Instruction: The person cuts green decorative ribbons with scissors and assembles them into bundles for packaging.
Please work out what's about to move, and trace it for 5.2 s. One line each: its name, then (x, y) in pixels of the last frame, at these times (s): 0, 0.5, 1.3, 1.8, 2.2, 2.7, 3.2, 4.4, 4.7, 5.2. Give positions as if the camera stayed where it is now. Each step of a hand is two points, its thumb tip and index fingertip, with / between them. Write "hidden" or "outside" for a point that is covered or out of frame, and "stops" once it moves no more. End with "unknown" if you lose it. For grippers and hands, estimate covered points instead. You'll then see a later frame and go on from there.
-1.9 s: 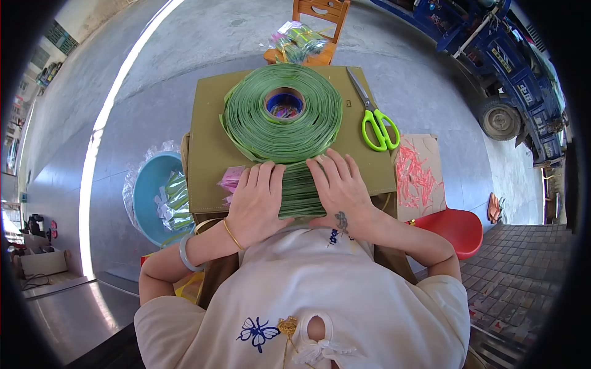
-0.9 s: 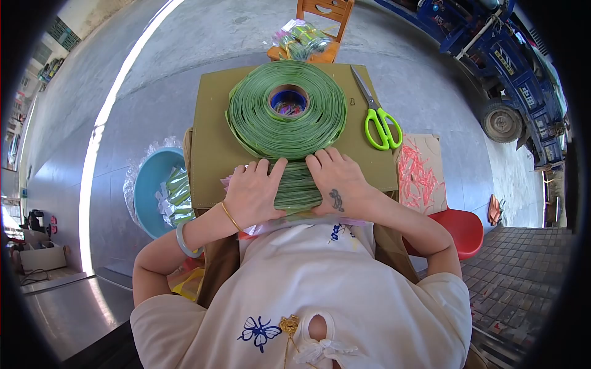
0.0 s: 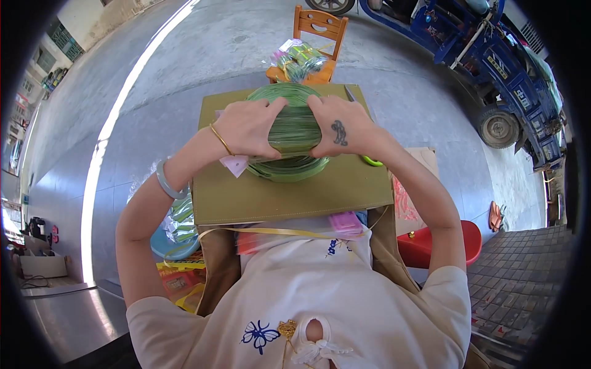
bundle of green ribbon packets with pink headers: (290, 129) (291, 134) (291, 135) (286, 137) (276, 140) (278, 140) (281, 139) (289, 137) (285, 135) (288, 127)
left hand: (274, 152)/(282, 105) (282, 167)/(293, 102) (285, 166)/(290, 102) (287, 166)/(285, 103) (203, 132)/(201, 117) (226, 148)/(229, 136) (238, 147)/(246, 136) (278, 165)/(288, 93) (269, 163)/(284, 95) (274, 154)/(285, 103)
right hand: (319, 147)/(320, 113) (306, 157)/(306, 100) (363, 106)/(337, 91) (302, 163)/(300, 104) (303, 162)/(306, 113) (303, 163)/(305, 113) (304, 163)/(307, 115) (311, 164)/(306, 115) (314, 160)/(307, 118) (317, 148)/(312, 111)

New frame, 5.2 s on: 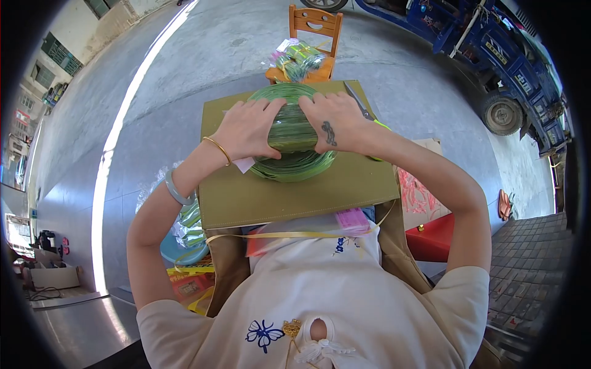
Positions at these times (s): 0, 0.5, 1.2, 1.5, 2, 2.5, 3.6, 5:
bundle of green ribbon packets with pink headers: (289, 127) (290, 137) (294, 133) (294, 135) (292, 118) (406, 63) (232, 90) (229, 127)
gold tying ribbon: (286, 233) (286, 233) (286, 233) (286, 233) (379, 223) (370, 174) (242, 159) (251, 92)
left hand: (276, 155)/(284, 104) (282, 159)/(280, 114) (283, 155)/(289, 111) (283, 156)/(289, 113) (348, 231)/(353, 213) (367, 174)/(365, 185) (234, 149)/(246, 151) (253, 63)/(243, 63)
right hand: (319, 146)/(311, 110) (307, 166)/(293, 94) (313, 150)/(310, 117) (312, 152)/(310, 121) (314, 141)/(322, 111) (399, 85)/(405, 67) (255, 114)/(269, 86) (259, 139)/(254, 108)

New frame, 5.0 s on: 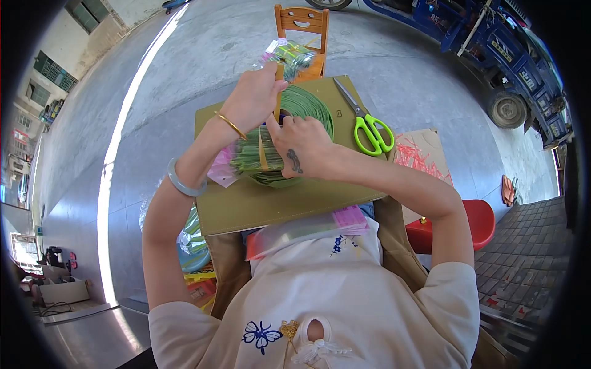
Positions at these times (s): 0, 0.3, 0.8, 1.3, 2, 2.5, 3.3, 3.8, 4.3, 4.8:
bundle of green ribbon packets with pink headers: (259, 152) (272, 95) (312, 49) (244, 158) (266, 121) (275, 126) (284, 208) (282, 212) (286, 220) (286, 224)
gold tying ribbon: (275, 109) (274, 74) (299, 119) (265, 115) (289, 109) (294, 130) (302, 182) (291, 182) (289, 208) (289, 215)
left hand: (284, 82)/(273, 81) (267, 89)/(253, 78) (254, 176)/(260, 184) (230, 0)/(226, 11) (260, 59)/(266, 61) (264, 178)/(262, 173) (288, 228)/(284, 224) (282, 225)/(281, 220) (278, 201)/(272, 195) (276, 195)/(273, 187)
right hand: (293, 163)/(285, 130) (301, 107)/(299, 79) (338, 73)/(345, 50) (290, 159)/(273, 119) (307, 134)/(297, 99) (304, 155)/(312, 113) (299, 227)/(297, 193) (285, 187)/(278, 182) (280, 199)/(280, 201) (269, 211)/(276, 209)

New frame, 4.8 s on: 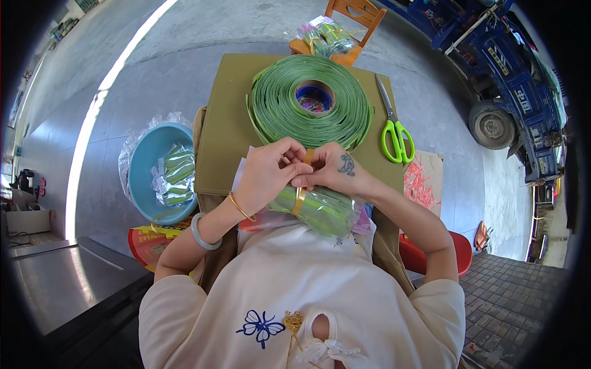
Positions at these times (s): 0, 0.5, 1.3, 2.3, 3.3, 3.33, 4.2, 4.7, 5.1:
bundle of green ribbon packets with pink headers: (307, 201) (313, 196) (305, 195) (307, 194) (306, 193) (306, 193) (301, 193) (301, 194) (310, 183)
gold tying ribbon: (300, 192) (324, 163) (302, 185) (299, 193) (301, 190) (300, 191) (302, 191) (302, 190) (311, 181)
left hand: (305, 167)/(304, 158) (314, 198)/(322, 186) (301, 176)/(302, 170) (289, 203)/(293, 201) (291, 192)/(289, 185) (293, 195)/(291, 188) (296, 177)/(304, 142) (296, 176)/(294, 157) (283, 170)/(288, 148)
right hand: (295, 183)/(300, 182) (313, 174)/(307, 173) (321, 176)/(316, 167) (306, 175)/(312, 179) (308, 179)/(306, 174) (308, 180)/(306, 176) (310, 180)/(310, 174) (312, 199)/(314, 193) (326, 219)/(341, 170)

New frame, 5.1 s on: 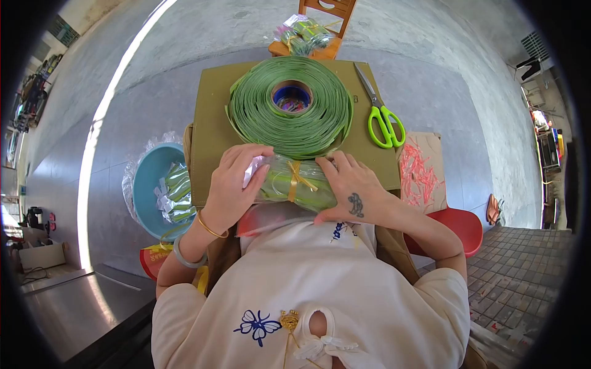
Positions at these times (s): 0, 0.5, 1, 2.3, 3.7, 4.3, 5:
bundle of green ribbon packets with pink headers: (294, 182) (300, 160) (310, 110) (333, 8) (310, 19) (317, 23) (317, 23)
gold tying ribbon: (295, 180) (289, 165) (299, 118) (334, 1) (308, 14) hidden hidden
left hand: (265, 173)/(266, 152) (279, 185)/(311, 126) (302, 137)/(315, 79) (277, 15)/outside (224, 126)/(201, 108) (224, 126)/(198, 106) (295, 47)/(285, 55)
right hand: (317, 215)/(325, 164) (381, 132)/(336, 127) (347, 127)/(348, 76) (362, 27)/(361, 27) (322, 15)/(342, 12) (419, 69)/(414, 62) (383, 123)/(394, 117)

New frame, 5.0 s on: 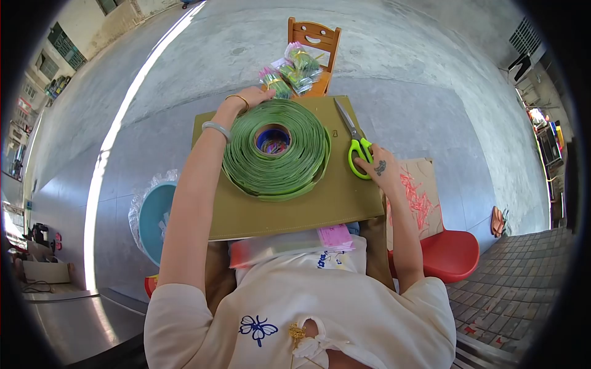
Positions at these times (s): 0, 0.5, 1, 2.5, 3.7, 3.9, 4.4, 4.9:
green-handled scissors: (356, 141) (382, 129) (367, 127) (388, 132) (373, 131) (369, 129) (358, 127) (339, 87)
large roll of green ribbon: (274, 148) (277, 146) (276, 144) (269, 163) (274, 147) (263, 151) (230, 168) (251, 161)
left hand: (275, 92)/(268, 100) (292, 88)/(290, 86) (299, 78)/(284, 88) (155, 154)/(157, 131) (185, 159)/(184, 153) (160, 141)/(161, 148) (211, 55)/(230, 51) (254, 54)/(291, 90)
right hand: (361, 159)/(372, 151) (383, 148)/(378, 148) (367, 147)/(366, 146) (381, 149)/(379, 149) (365, 154)/(367, 151) (360, 155)/(362, 149) (320, 160)/(329, 151) (284, 110)/(303, 107)

